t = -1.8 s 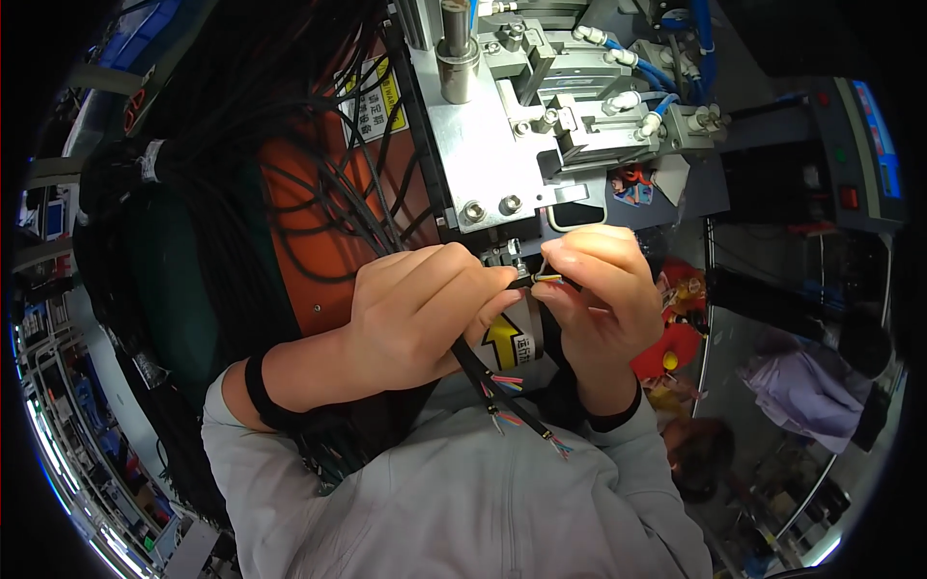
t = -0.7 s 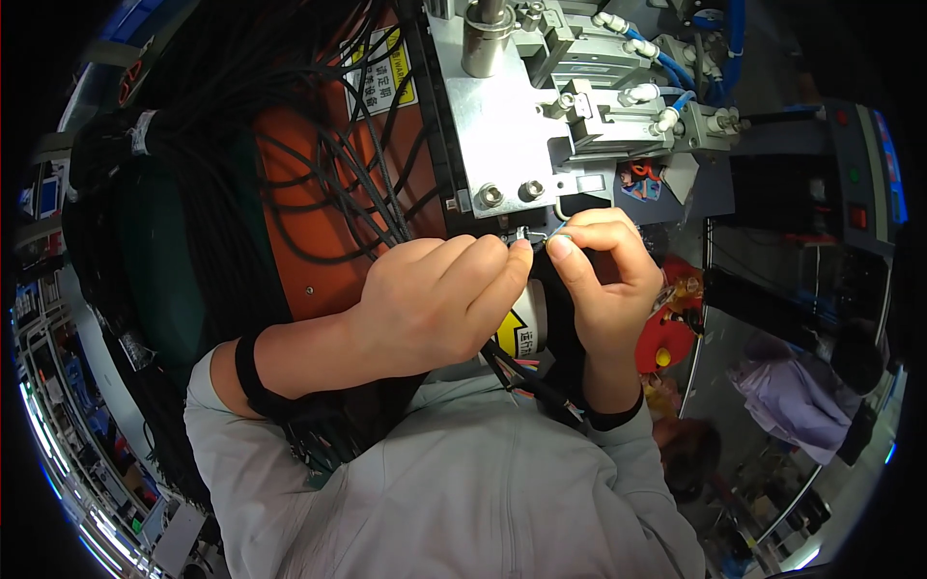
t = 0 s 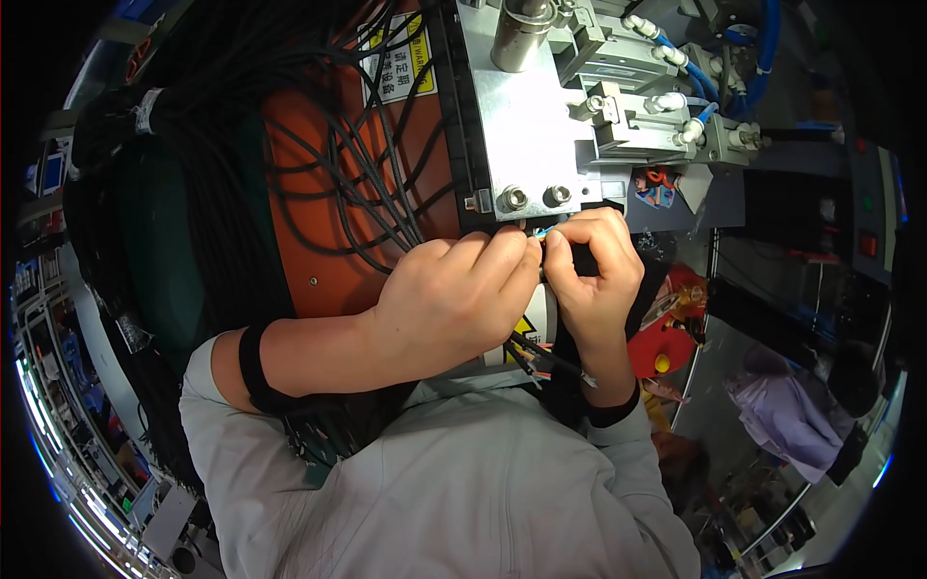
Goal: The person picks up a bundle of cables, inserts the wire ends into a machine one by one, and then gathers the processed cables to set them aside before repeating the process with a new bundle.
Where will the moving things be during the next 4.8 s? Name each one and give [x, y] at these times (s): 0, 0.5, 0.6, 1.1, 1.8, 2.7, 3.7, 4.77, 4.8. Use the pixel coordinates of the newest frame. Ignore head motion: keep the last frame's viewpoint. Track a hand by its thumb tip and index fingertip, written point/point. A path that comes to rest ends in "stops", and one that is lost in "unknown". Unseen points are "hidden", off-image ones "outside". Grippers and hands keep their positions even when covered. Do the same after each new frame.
black cable with colored wire ends: hidden hidden hidden [577, 259] [549, 282] [537, 251] [530, 230] hidden hidden
left hand: [501, 269]/[520, 247] [489, 270]/[503, 252] [475, 272]/[482, 261] [546, 313]/[558, 278] [509, 283]/[522, 269] [504, 286]/[546, 259] [502, 262]/[512, 241] [518, 300]/[526, 270] [530, 316]/[543, 286]
right hand: [555, 232]/[562, 237] [544, 229]/[550, 229] [550, 237]/[555, 232] [599, 306]/[625, 296] [542, 281]/[573, 271] [568, 250]/[578, 255] [550, 235]/[552, 222] [535, 327]/[561, 308] [541, 329]/[567, 311]

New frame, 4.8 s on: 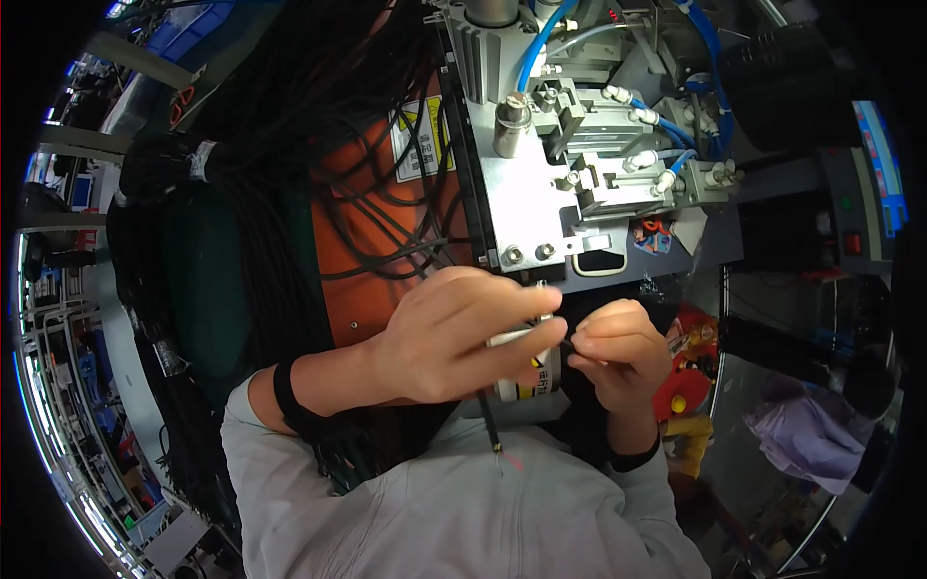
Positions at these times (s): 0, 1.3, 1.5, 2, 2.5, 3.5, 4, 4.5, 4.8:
black cable with colored wire ends: [562, 339] [536, 307] [539, 305] [538, 286] [539, 284] hidden hidden hidden hidden
black cable with colored wire ends: hidden [511, 396] [517, 399] [533, 396] [541, 380] [319, 364] [346, 382] [445, 405] [504, 376]
left hand: [535, 347]/[544, 321] [512, 322]/[514, 321] [506, 313]/[515, 317] [509, 324]/[528, 302] [518, 309]/[542, 287] [385, 272]/[446, 241] [384, 298]/[442, 265] [500, 360]/[508, 317] [531, 345]/[535, 323]
right hand: [547, 361]/[567, 342] [545, 306]/[565, 307] [552, 303]/[569, 306] [561, 286]/[567, 289] [554, 285]/[561, 287] [448, 314]/[470, 279] [441, 282]/[461, 280] [524, 474]/[542, 463] [564, 386]/[576, 389]

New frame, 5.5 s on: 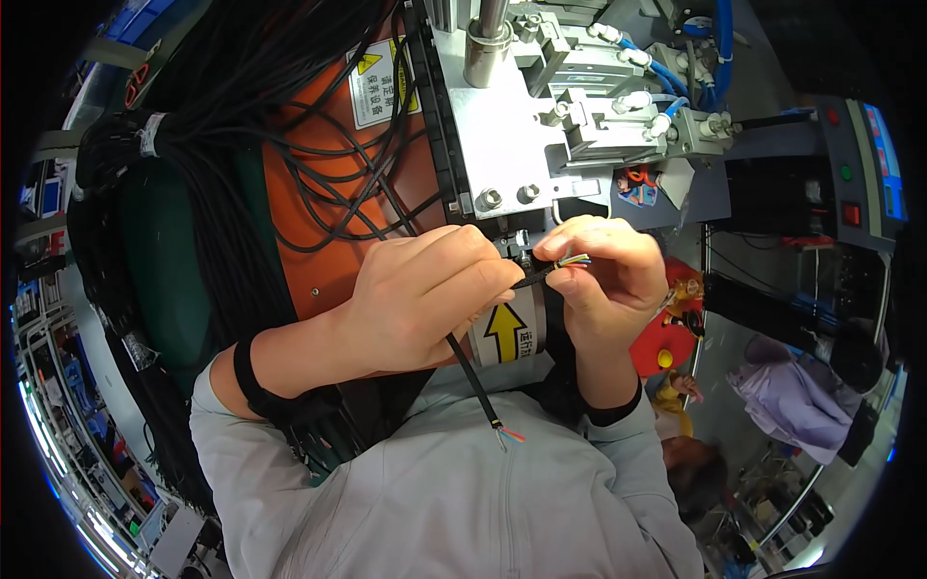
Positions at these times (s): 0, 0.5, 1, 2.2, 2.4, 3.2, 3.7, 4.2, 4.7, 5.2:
black cable with colored wire ends: [533, 275] [526, 284] [528, 264] [518, 248] [521, 243] [518, 240] [512, 231] hidden hidden hidden
black cable with colored wire ends: [474, 379] [480, 381] [486, 382] [498, 373] [503, 370] [514, 357] [514, 335] [511, 307] [523, 275] [518, 277]
left hand: [506, 290]/[503, 273] [496, 292]/[505, 282] [480, 280]/[501, 267] [483, 280]/[506, 255] [479, 280]/[512, 250] [475, 282]/[512, 240] [481, 264]/[495, 240] [443, 277]/[453, 249] [501, 287]/[503, 268] [509, 283]/[494, 277]
right hand: [559, 279]/[587, 243] [533, 284]/[548, 263] [549, 273]/[568, 263] [542, 254]/[560, 250] [545, 243]/[559, 243] [542, 238]/[548, 242] [536, 226]/[539, 232] [537, 293]/[552, 273] [521, 291]/[567, 255] [513, 278]/[527, 251]

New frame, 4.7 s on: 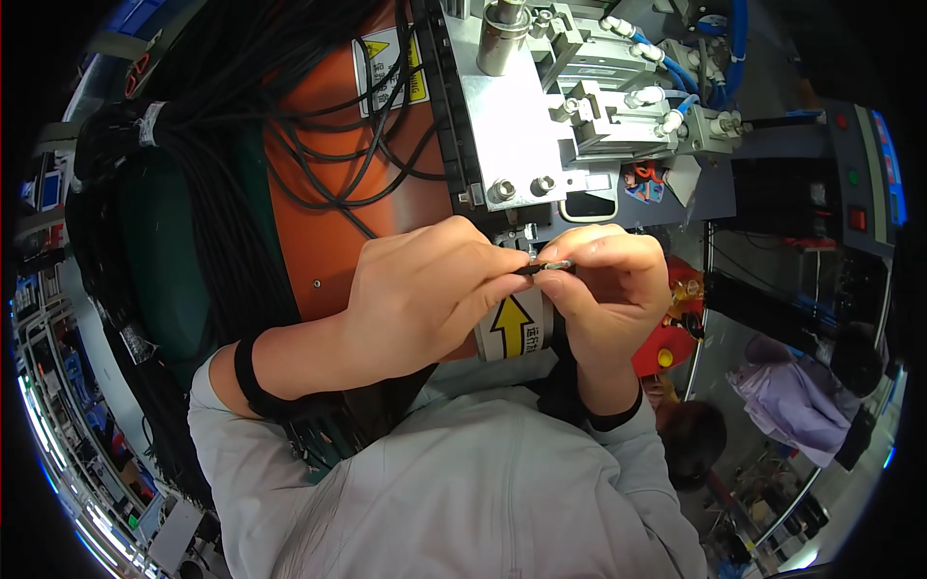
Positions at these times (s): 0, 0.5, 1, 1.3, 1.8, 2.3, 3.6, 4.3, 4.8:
black cable with colored wire ends: [530, 269] [524, 271] [519, 256] [526, 248] [528, 247] [526, 251] [471, 232] [385, 237] [385, 237]
bundle of black cables with connectors: [272, 41] [272, 41] [272, 41] [272, 41] [272, 41] [272, 41] [272, 41] outside outside
left hand: [506, 280]/[509, 261] [515, 277]/[499, 270] [481, 278]/[502, 259] [482, 284]/[504, 251] [488, 273]/[516, 247] [493, 281]/[528, 255] [443, 263]/[454, 245] outside outside
right hand: [527, 285]/[576, 249] [519, 272]/[534, 244] [531, 266]/[551, 258] [546, 262]/[561, 251] [541, 266]/[560, 253] [556, 244]/[561, 243] [569, 217]/[569, 224] [438, 351]/[432, 337] [430, 331]/[431, 321]

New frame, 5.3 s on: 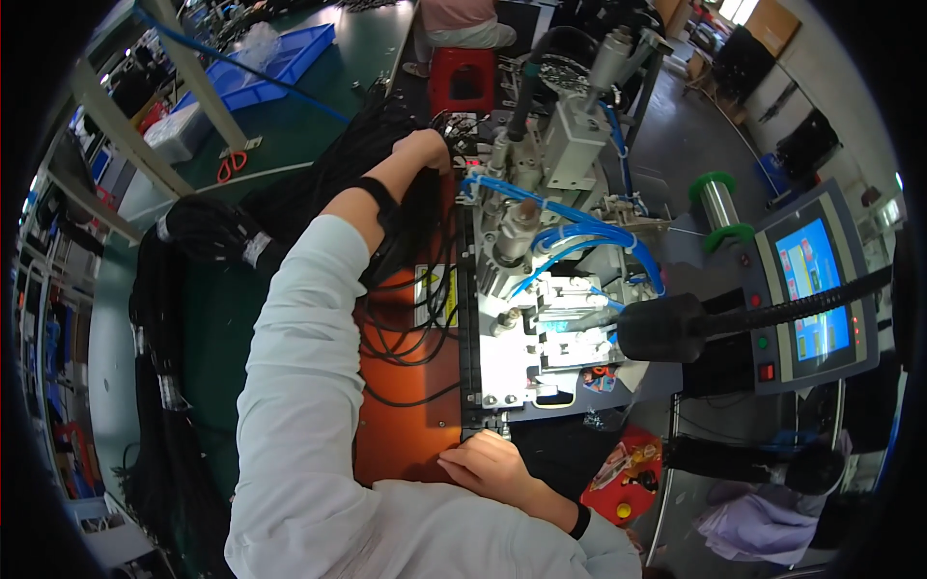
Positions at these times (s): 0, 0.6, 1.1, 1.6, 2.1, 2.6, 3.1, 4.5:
bundle of black cables with connectors: [413, 166] [341, 158] [263, 203] [263, 207] [275, 204] [305, 92] [331, 109] [234, 209]
left hand: [446, 171]/[425, 166] [346, 116]/[353, 117] [295, 186]/[289, 161] [319, 207]/[308, 180] [341, 208]/[333, 196] [304, 61]/[293, 41] [340, 79]/[321, 74] [390, 226]/[346, 160]
right hand: [442, 464]/[446, 456] [457, 468]/[458, 459] [478, 454]/[488, 466] [466, 446]/[470, 451] [477, 437]/[487, 440] [473, 462]/[495, 469] [463, 460]/[487, 464] [124, 86]/[183, 77]

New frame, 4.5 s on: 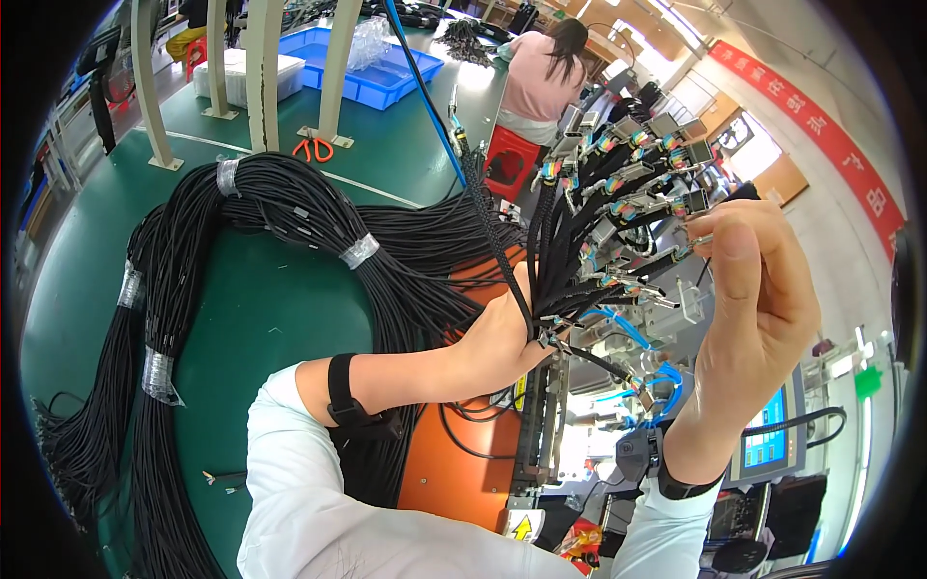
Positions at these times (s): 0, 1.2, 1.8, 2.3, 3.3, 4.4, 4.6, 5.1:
bundle of black cables with connectors: [550, 289] [551, 291] [556, 297] [562, 300] [534, 262] [442, 263] stops
left hand: [561, 330]/[554, 263] [556, 329]/[551, 245] [557, 336]/[554, 241] [563, 340]/[568, 261] [559, 299]/[542, 230] [412, 398]/[371, 328] [417, 407]/[379, 345] [436, 322]/[387, 267]
right hand: [735, 222]/[703, 229] [734, 204]/[703, 206] [712, 180]/[692, 169] [729, 203]/[681, 205] [701, 342]/[700, 344] [598, 475]/[594, 474] [494, 503]/[489, 485] [435, 500]/[428, 459]

